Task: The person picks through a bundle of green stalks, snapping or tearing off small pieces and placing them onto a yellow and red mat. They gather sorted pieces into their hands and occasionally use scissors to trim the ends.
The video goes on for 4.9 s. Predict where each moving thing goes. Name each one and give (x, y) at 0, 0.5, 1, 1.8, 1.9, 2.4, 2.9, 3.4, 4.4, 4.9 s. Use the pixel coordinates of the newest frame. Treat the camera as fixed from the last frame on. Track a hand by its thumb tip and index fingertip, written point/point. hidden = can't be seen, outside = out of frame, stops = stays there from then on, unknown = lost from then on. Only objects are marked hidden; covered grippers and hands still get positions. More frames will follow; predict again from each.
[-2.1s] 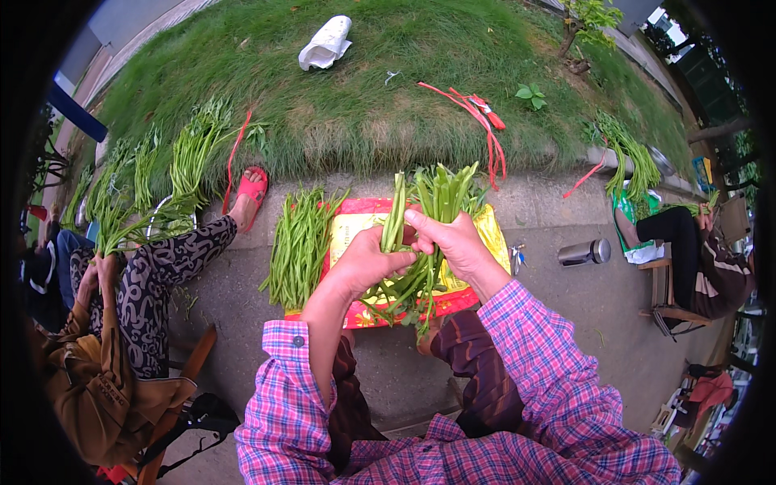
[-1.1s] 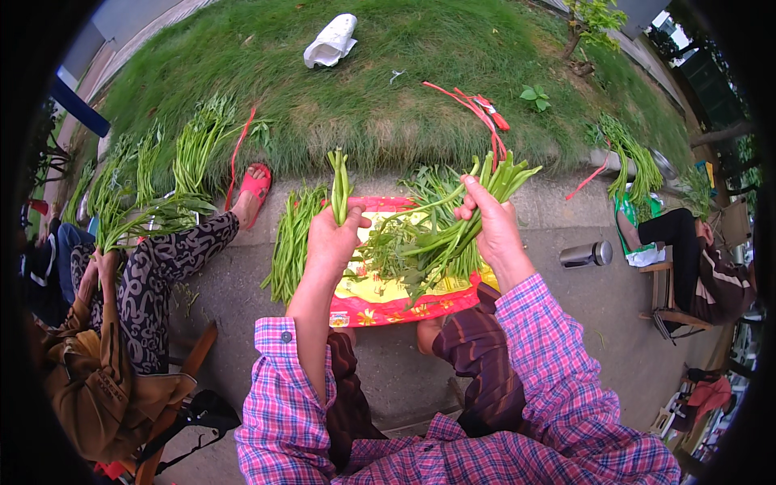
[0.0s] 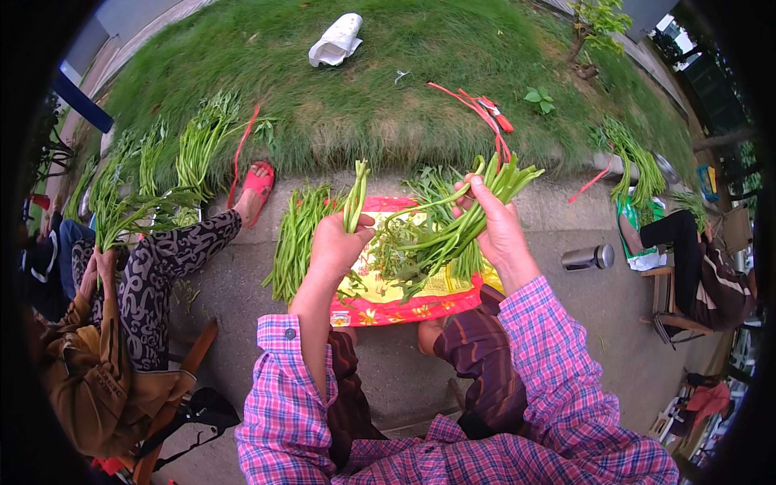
large bundle of leafy green stalks: (470, 221) (473, 222) (484, 222) (486, 222) (487, 222) (489, 221) (470, 227) (442, 242) (447, 236) (438, 227)
small bunch of green stalks: (353, 211) (357, 217) (358, 224) (351, 227) (351, 223) (349, 214) (356, 207) (342, 205) (320, 198) (357, 197)
left hand: (371, 232)/(368, 225) (373, 239)/(367, 235) (377, 249)/(373, 245) (360, 251)/(357, 251) (360, 244)/(356, 246) (360, 229)/(356, 234) (380, 213)/(377, 214) (375, 204)/(378, 200) (359, 200)/(356, 193) (397, 209)/(391, 202)
right hand: (479, 178)/(469, 178) (487, 176)/(478, 175) (509, 176)/(506, 178) (516, 176)/(514, 176) (520, 176)/(515, 177) (512, 177)/(504, 180) (458, 196)/(446, 200) (416, 250)/(413, 251) (430, 217)/(420, 224) (413, 221)/(403, 216)

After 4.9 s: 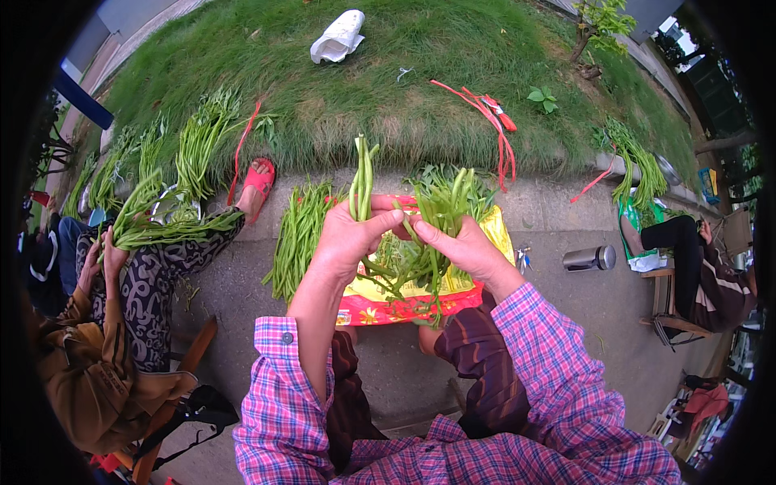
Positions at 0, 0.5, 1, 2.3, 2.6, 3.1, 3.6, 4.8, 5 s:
large bundle of leafy green stalks: (441, 230) (456, 224) (456, 226) (455, 224) (452, 227) (448, 230) (452, 236) (458, 222) (458, 223)
small bunch of green stalks: (360, 200) (373, 205) (392, 217) (362, 201) (378, 206) (389, 204) (374, 197) (409, 219) (416, 224)
left hand: (401, 213)/(395, 205) (408, 226)/(400, 210) (420, 231)/(418, 229) (391, 205)/(388, 196) (402, 215)/(402, 203) (397, 223)/(397, 215) (405, 214)/(404, 210) (422, 238)/(429, 232) (427, 243)/(433, 237)
right hand: (417, 225)/(406, 219) (434, 200)/(429, 204) (436, 204)/(438, 204) (433, 211)/(432, 212) (422, 226)/(423, 220) (420, 231)/(420, 228) (429, 222)/(428, 230) (438, 204)/(434, 207) (438, 207)/(432, 208)

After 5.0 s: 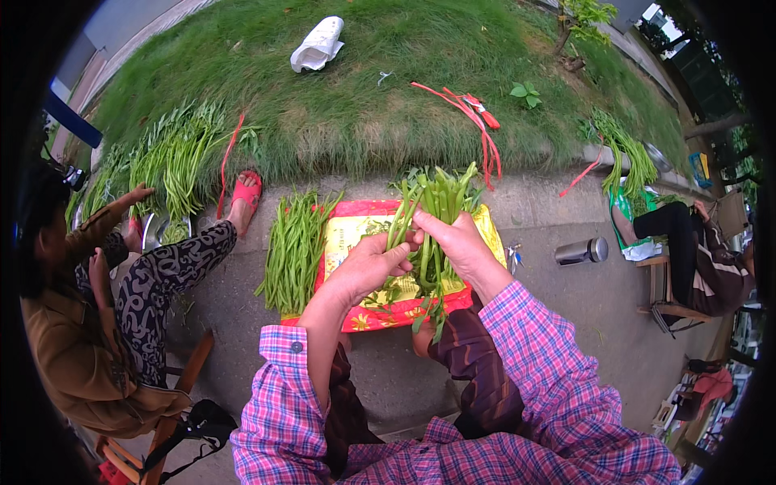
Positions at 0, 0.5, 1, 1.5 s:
large bundle of leafy green stalks: (439, 224) (438, 227) (465, 217) (438, 230)
small bunch of green stalks: (398, 228) (384, 222) (320, 206) (350, 207)
left hand: (409, 246)/(416, 239) (397, 233)/(404, 226) (331, 214)/(335, 210) (370, 211)/(370, 205)
right hand: (417, 210)/(413, 210) (422, 207)/(416, 208) (469, 176)/(458, 178) (416, 211)/(416, 220)

